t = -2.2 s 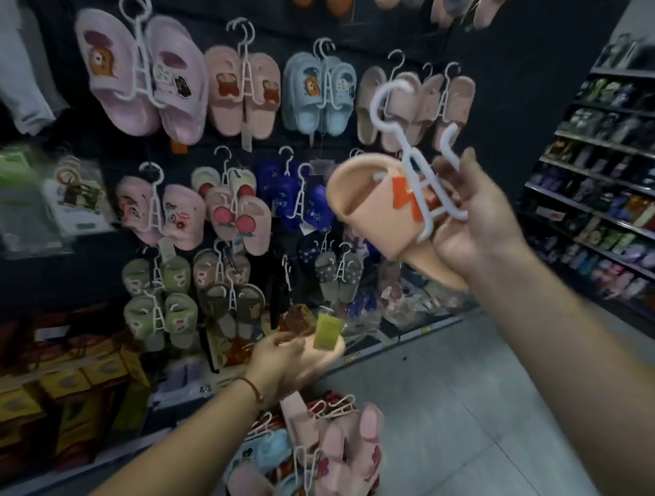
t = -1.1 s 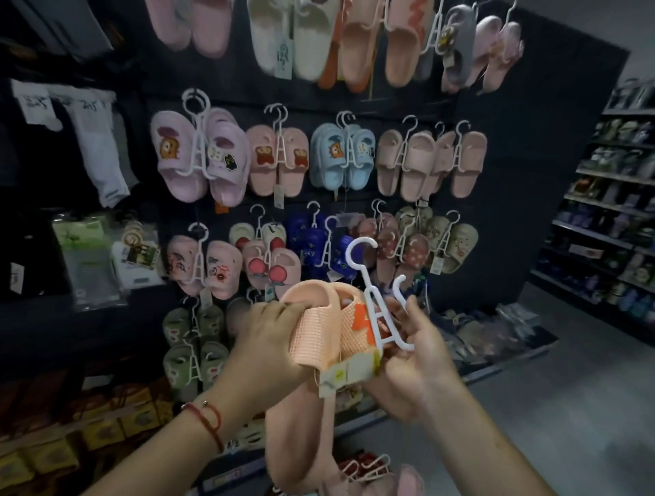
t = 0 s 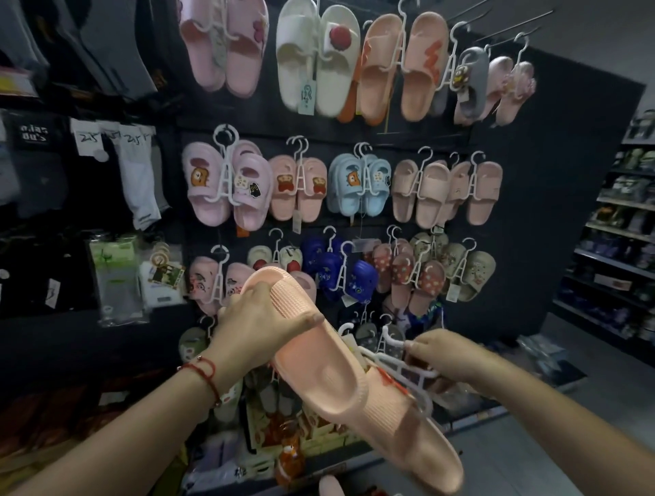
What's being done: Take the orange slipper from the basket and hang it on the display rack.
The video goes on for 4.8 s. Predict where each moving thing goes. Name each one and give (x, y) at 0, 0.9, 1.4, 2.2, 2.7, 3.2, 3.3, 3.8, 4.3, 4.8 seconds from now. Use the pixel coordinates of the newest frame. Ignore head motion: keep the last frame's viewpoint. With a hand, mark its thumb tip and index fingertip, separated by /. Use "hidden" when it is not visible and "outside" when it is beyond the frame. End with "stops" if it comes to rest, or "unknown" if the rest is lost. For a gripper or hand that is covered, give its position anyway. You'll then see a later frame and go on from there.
orange slipper: (307, 346) (302, 371) (288, 358) (304, 364) (310, 357) (313, 374) (315, 378) (257, 373) (249, 371) (264, 324)
orange slipper: (404, 430) (321, 486) (225, 407) outside (297, 472) outside outside (343, 410) (361, 302) (349, 282)
white plastic slipper hanger: (389, 363) (399, 298) (311, 317) (327, 302) (333, 296) (333, 319) (335, 324) (282, 321) (294, 329) (306, 282)
left hand: (323, 314)/(272, 284) (327, 329)/(290, 299) (309, 323)/(275, 292) (330, 369)/(308, 286) (335, 370)/(315, 291) (336, 384)/(314, 310) (339, 389)/(317, 315) (286, 384)/(266, 312) (275, 405)/(277, 315) (291, 354)/(282, 278)
right hand: (402, 342)/(411, 367) (418, 268)/(417, 280) (342, 309)/(329, 320) (367, 294)/(336, 305) (303, 456)/(305, 429) (359, 492)/(377, 475) outside/(370, 487) (353, 382)/(359, 373) (351, 277)/(358, 257) (337, 248)/(340, 225)

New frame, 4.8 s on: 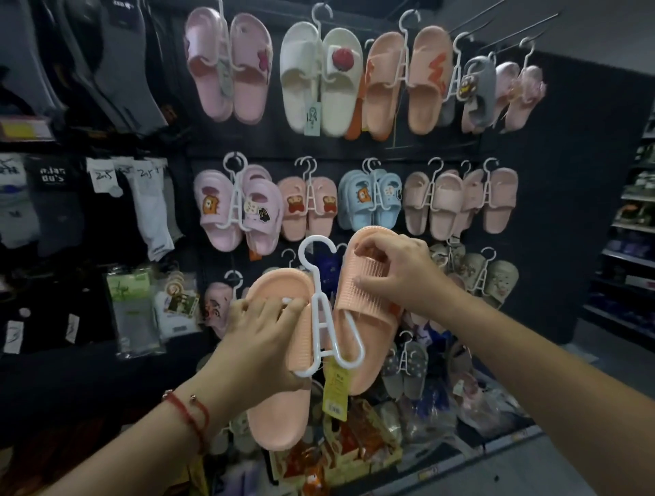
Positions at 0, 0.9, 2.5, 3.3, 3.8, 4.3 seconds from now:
orange slipper: (280, 360) (357, 273) hidden hidden (395, 92) (396, 88)
orange slipper: (368, 312) (439, 269) (455, 105) (437, 94) (421, 101) (430, 91)
white plastic slipper hanger: (322, 312) (397, 238) (446, 60) (421, 52) (416, 61) (415, 61)
left hand: (310, 393)/(297, 308) (388, 301)/(373, 226) unknown
right hand: (353, 276)/(355, 251) (430, 244)/(418, 225) (442, 35)/(436, 53) (423, 28)/(418, 42) (413, 41)/(411, 46) (413, 69)/(418, 43)

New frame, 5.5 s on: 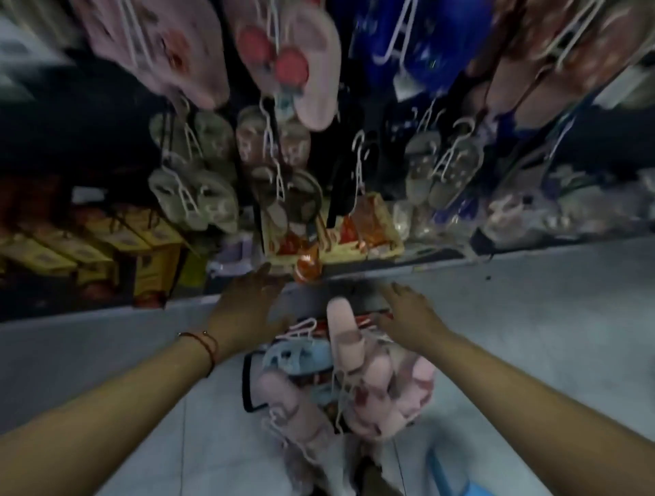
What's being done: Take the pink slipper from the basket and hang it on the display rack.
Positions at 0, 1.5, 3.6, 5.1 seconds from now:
pink slipper with bunny picture: (372, 387) (373, 385) (514, 239) hidden
pink slipper with bunny picture: (411, 391) (413, 371) outside hidden
white plastic slipper hanger: (341, 394) (347, 381) hidden hidden
left hand: (299, 314)/(288, 272) (378, 414)/(347, 382) (337, 211)/(465, 135) unknown
right hand: (371, 313)/(381, 282) (406, 392)/(405, 384) (405, 158)/(354, 166) unknown

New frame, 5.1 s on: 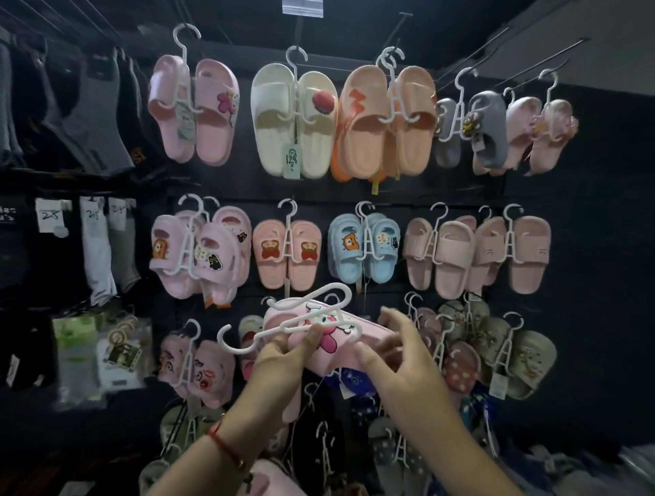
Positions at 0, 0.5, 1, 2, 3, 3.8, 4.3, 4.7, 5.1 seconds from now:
pink slipper with bunny picture: (333, 337) (340, 348) (334, 340) (332, 346) (386, 350) (446, 370) (428, 444) (427, 441) (444, 480)
pink slipper with bunny picture: (268, 481) (291, 480) (283, 490) outside (356, 440) outside (366, 438) (361, 436) (361, 421)
white plastic slipper hanger: (295, 319) (322, 301) (356, 322) (319, 316) (391, 263) (463, 271) (412, 378) (397, 384) (388, 394)
left hand: (319, 330)/(325, 337) (321, 325)/(314, 341) (311, 318)/(307, 337) (338, 350)/(337, 369) (386, 468)/(325, 430) outside/(366, 460) (366, 406)/(328, 395) (365, 396)/(334, 382) (376, 394)/(335, 380)
right hand: (356, 343)/(371, 312) (351, 309)/(345, 317) (376, 334)/(365, 337) (353, 328)/(328, 329) (415, 283)/(403, 285) (489, 294)/(474, 290) (447, 380)/(422, 384) (419, 396)/(417, 389) (395, 420)/(408, 440)

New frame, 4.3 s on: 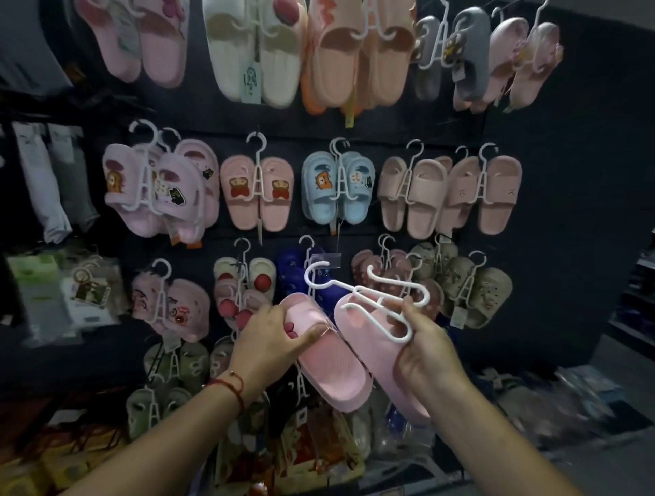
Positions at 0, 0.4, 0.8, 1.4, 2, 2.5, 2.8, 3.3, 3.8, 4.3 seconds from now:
pink slipper with bunny picture: (381, 353) (379, 351) (391, 379) (412, 346) (410, 322) (374, 313) (364, 298) (341, 309) (363, 316) (422, 323)
pink slipper with bunny picture: (327, 353) (320, 349) (319, 336) (329, 332) (316, 340) (298, 347) (298, 358) (288, 337) (299, 325) (355, 325)
white plastic slipper hanger: (370, 299) (356, 304) (347, 312) (359, 281) (341, 278) (323, 295) (334, 315) (305, 288) (324, 279) (392, 286)
left hand: (327, 325)/(294, 319) (325, 315)/(297, 304) (334, 311)/(297, 302) (341, 339)/(324, 274) (353, 343)/(335, 264) (332, 345)/(318, 270) (331, 365)/(329, 293) (321, 327)/(299, 271) (330, 322)/(313, 265) (388, 331)/(377, 277)
right hand: (402, 299)/(379, 304) (375, 313)/(374, 308) (351, 333)/(362, 350) (366, 293)/(362, 308) (347, 300)/(344, 314) (377, 289)/(396, 249) (361, 272)/(387, 236) (339, 294)/(353, 243) (355, 303)/(362, 257) (412, 271)/(404, 262)

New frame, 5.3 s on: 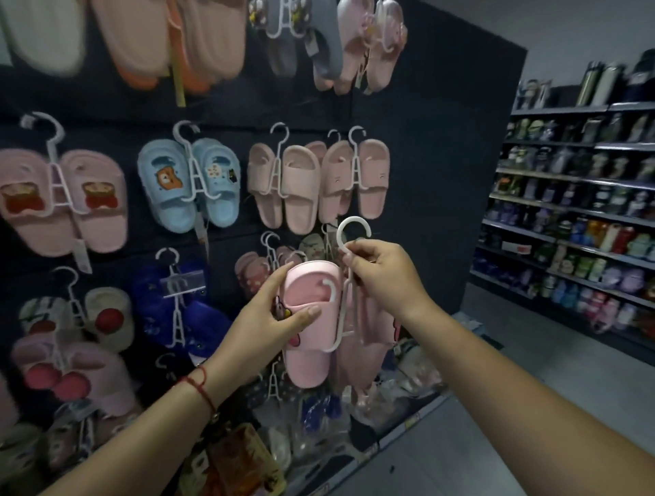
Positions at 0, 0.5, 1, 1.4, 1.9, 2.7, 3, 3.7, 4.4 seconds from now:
pink slipper with bunny picture: (366, 332) (425, 230) (450, 182) (437, 156) (348, 217) outside outside outside outside
pink slipper with bunny picture: (310, 322) (396, 224) (423, 176) (407, 151) (311, 221) outside outside hidden outside
white plastic slipper hanger: (349, 286) (413, 201) (434, 157) (424, 122) (323, 182) outside outside outside outside
left hand: (320, 308)/(300, 260) (407, 220)/(389, 182) (433, 169)/(413, 134) (418, 137)/(395, 103) (324, 205)/(274, 158) outside outside unknown
right hand: (346, 253)/(338, 251) (416, 176)/(407, 169) (434, 133)/(427, 127) (423, 93)/(419, 88) (307, 149)/(308, 142) outside outside unknown

